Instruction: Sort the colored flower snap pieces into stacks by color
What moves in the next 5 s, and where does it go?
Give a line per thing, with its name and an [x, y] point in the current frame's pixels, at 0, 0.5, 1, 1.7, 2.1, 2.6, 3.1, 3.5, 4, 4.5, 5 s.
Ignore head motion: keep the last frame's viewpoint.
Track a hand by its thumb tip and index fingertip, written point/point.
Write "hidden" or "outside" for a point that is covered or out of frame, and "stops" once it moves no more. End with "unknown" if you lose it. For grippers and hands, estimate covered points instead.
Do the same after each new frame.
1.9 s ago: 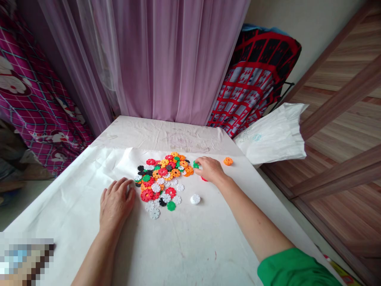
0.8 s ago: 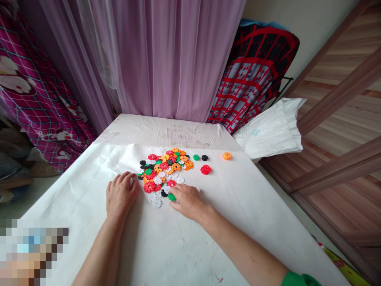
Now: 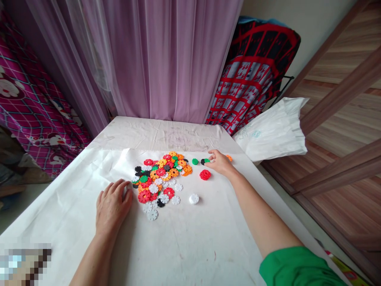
green flower piece: [207, 160] [195, 161] stops
stack of white flower pieces: [194, 199] [194, 199] [194, 199] [194, 199] [193, 198] [195, 196] [200, 194] [204, 193] stops
left hand: [128, 189]/[130, 184] [127, 189]/[129, 184] [132, 188]/[132, 182] [156, 209]/[152, 188] [160, 210]/[148, 189] [156, 211]/[148, 189] [164, 213]/[153, 189] [153, 192]/[154, 181] [150, 182]/[153, 171] [112, 189]/[122, 180] [108, 194]/[121, 184]
right hand: [206, 164]/[208, 154] [195, 163]/[195, 153] [162, 171]/[165, 160] [205, 178]/[200, 176] [191, 205]/[191, 184] [196, 198]/[196, 182] [192, 200]/[187, 197] [179, 200]/[176, 192] [180, 193]/[173, 188] [168, 198]/[166, 200] [159, 185]/[159, 181]

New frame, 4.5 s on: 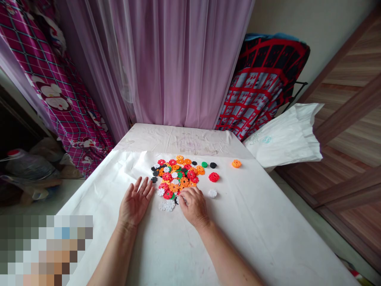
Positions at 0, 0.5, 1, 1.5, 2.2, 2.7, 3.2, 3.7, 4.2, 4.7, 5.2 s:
white flower piece: [176, 182] [173, 179] [204, 197] [206, 206] [215, 192] hidden hidden hidden hidden hidden hidden
white flower piece: hidden [181, 200] [181, 200] [181, 200] [181, 200] [181, 200] [185, 197] [215, 191] [213, 193] [212, 191] hidden
white flower piece: hidden hidden hidden hidden hidden hidden hidden [183, 201] [183, 201] [183, 202] [214, 190]
right hand: [180, 194]/[178, 197] [172, 183]/[172, 180] [206, 194]/[204, 199] [207, 209]/[206, 205] [214, 194]/[216, 189] [191, 202]/[186, 201] [186, 200]/[185, 194] [216, 194]/[217, 189] [213, 194]/[210, 194] [182, 204]/[180, 201] [216, 192]/[216, 186]

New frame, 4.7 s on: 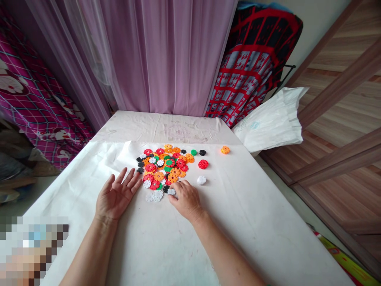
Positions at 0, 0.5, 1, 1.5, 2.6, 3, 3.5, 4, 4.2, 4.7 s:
white flower piece: [171, 191] [203, 177] [202, 178] [202, 178] hidden hidden hidden hidden hidden hidden
white flower piece: [158, 195] [158, 195] [158, 195] [159, 195] [202, 179] [203, 179] [202, 179] [202, 178] hidden hidden
white flower piece: hidden hidden hidden hidden [166, 198] [166, 198] [166, 198] [169, 197] [203, 180] [203, 178]
right hand: [171, 194]/[169, 191] [205, 179]/[205, 173] [201, 179]/[200, 175] [159, 198]/[160, 194] [196, 182]/[194, 181] [205, 179]/[204, 178] [190, 186]/[187, 188] [171, 198]/[169, 192] [198, 182]/[200, 177] [204, 181]/[205, 174]

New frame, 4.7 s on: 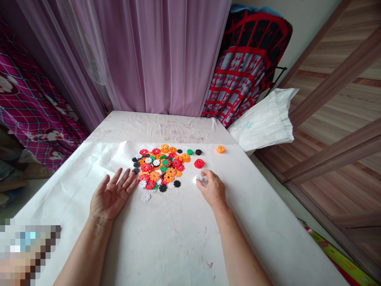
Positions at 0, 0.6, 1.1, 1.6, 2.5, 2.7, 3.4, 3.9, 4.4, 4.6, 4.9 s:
stack of white flower pieces: [197, 180] [197, 180] [197, 180] [197, 180] [197, 180] [197, 180] [197, 180] [197, 180] [198, 178] [199, 178] [210, 169]
white flower piece: [170, 185] [170, 185] [172, 185] [198, 177] [197, 178] [197, 178] hidden hidden hidden hidden hidden
white flower piece: [146, 196] [146, 196] [146, 196] [146, 196] [146, 196] [146, 199] [197, 179] [199, 177] hidden hidden hidden
right hand: [199, 180]/[200, 173] [180, 189]/[173, 188] [172, 187]/[173, 184] [196, 180]/[197, 175] [169, 195]/[164, 196] [147, 203]/[147, 196] [196, 183]/[198, 174] [200, 181]/[203, 172] [197, 182]/[200, 169] [199, 181]/[201, 168] [209, 174]/[213, 163]

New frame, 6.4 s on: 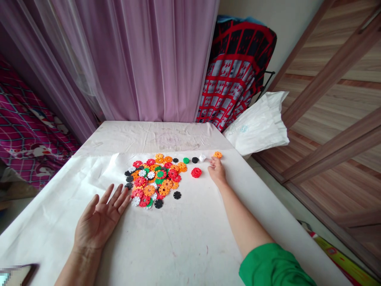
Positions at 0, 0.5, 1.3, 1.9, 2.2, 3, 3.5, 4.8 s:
pile of mixed-color flower pieces: [153, 180] [153, 180] [153, 180] [153, 180] [153, 180] [153, 180] [153, 180] [168, 187]
stack of red flower pieces: [196, 172] [196, 172] [213, 162] [213, 161] [213, 160] [210, 158] stops
left hand: [104, 194]/[112, 184] [104, 195]/[112, 183] [106, 195]/[113, 184] [107, 195]/[114, 184] [107, 196]/[114, 184] [106, 196]/[113, 184] [106, 194]/[115, 183] [176, 208]/[171, 188]
right hand: [209, 167]/[210, 157] [196, 177]/[199, 165] [210, 164]/[216, 158] [217, 170]/[214, 169] [215, 167]/[211, 166] [216, 165]/[212, 163] [215, 167]/[212, 164] [200, 185]/[194, 181]

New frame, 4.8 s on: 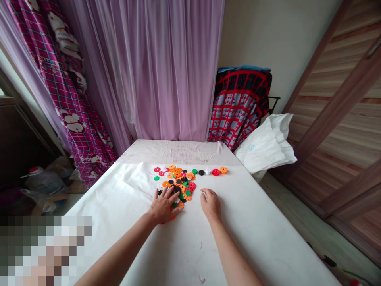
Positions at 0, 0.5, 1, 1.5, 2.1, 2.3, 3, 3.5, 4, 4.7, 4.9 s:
pile of mixed-color flower pieces: [176, 189] [169, 197] [168, 199] [171, 195] stops
green flower piece: hidden hidden hidden hidden [199, 181] [196, 170] stops
red flower piece: hidden hidden hidden hidden [191, 194] [191, 194] [191, 194] [191, 194] [191, 194] [193, 192] [203, 188]
left hand: [181, 208]/[179, 193] [177, 170]/[177, 164] [175, 185]/[178, 179] [163, 208]/[161, 194] [150, 184]/[149, 181] [150, 185]/[149, 181] [151, 186]/[150, 181] [152, 187]/[150, 181] [143, 184]/[143, 180] [140, 192]/[139, 187] [141, 191]/[140, 187]
right hand: [204, 194]/[200, 190] [186, 180]/[187, 175] [185, 184]/[181, 183] [196, 197]/[193, 196] [198, 183]/[199, 179] [197, 171]/[197, 168] [196, 175]/[194, 171] [195, 173]/[192, 169] [193, 199]/[192, 191] [193, 197]/[194, 192] [202, 191]/[203, 188]

